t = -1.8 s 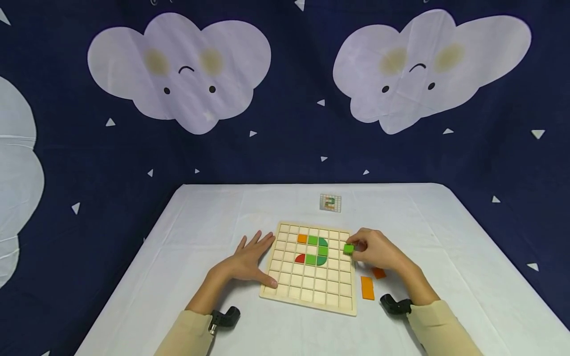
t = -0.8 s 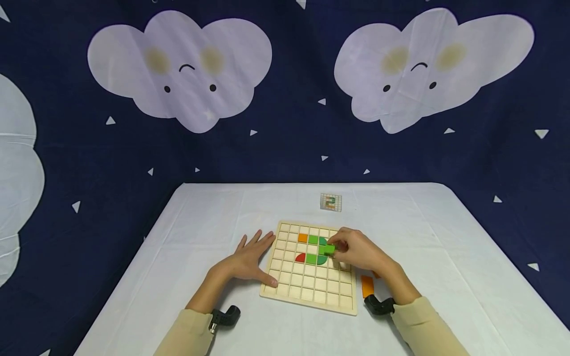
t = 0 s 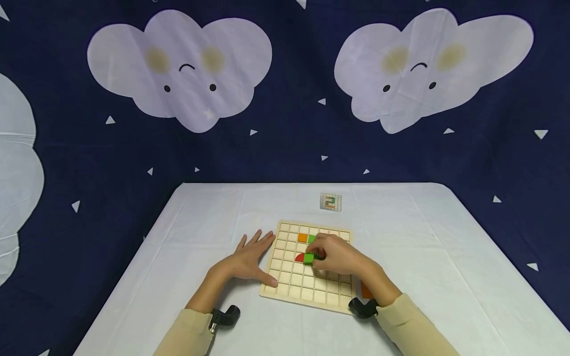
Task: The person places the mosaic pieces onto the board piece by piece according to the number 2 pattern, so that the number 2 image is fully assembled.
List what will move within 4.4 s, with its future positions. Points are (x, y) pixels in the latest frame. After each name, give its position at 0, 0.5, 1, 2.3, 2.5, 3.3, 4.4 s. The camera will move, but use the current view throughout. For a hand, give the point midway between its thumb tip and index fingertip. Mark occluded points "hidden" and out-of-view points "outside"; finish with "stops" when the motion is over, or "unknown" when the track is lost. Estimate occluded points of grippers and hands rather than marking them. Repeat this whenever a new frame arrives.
light green square tile: (309, 258) (300, 265) stops
right hand: (311, 260) (302, 267) (300, 269) (328, 257) (338, 254) (378, 260) (378, 271)

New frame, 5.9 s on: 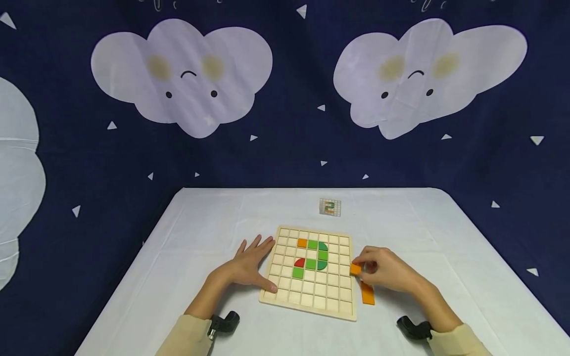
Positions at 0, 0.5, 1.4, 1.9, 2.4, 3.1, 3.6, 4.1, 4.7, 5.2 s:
orange square tile: (355, 269) (341, 270) (312, 277) (302, 281) (297, 283) stops
right hand: (356, 272) (342, 273) (314, 280) (302, 283) (297, 285) (299, 285) (320, 272) (339, 274) (354, 281) (367, 286)

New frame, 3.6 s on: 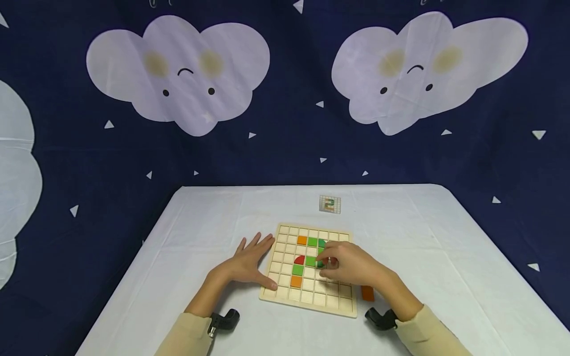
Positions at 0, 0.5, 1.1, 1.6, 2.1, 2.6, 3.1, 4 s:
orange square tile: (366, 285) (366, 285) (367, 285) (368, 284) (372, 284) (370, 279) (357, 275) (333, 278)
right hand: (319, 270) (339, 272) (354, 279) (367, 283) (371, 287) (369, 282) (356, 279) (333, 282)

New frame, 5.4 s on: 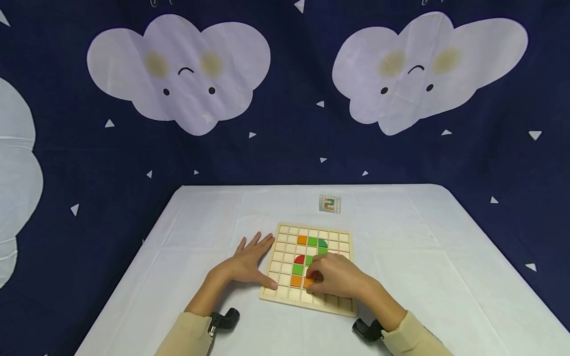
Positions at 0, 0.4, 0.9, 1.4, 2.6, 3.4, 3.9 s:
orange square tile: (367, 296) (367, 296) (367, 296) (367, 296) (367, 287) (337, 278) hidden
right hand: (307, 286) (310, 286) (330, 282) (346, 283) (362, 291) (332, 283) unknown

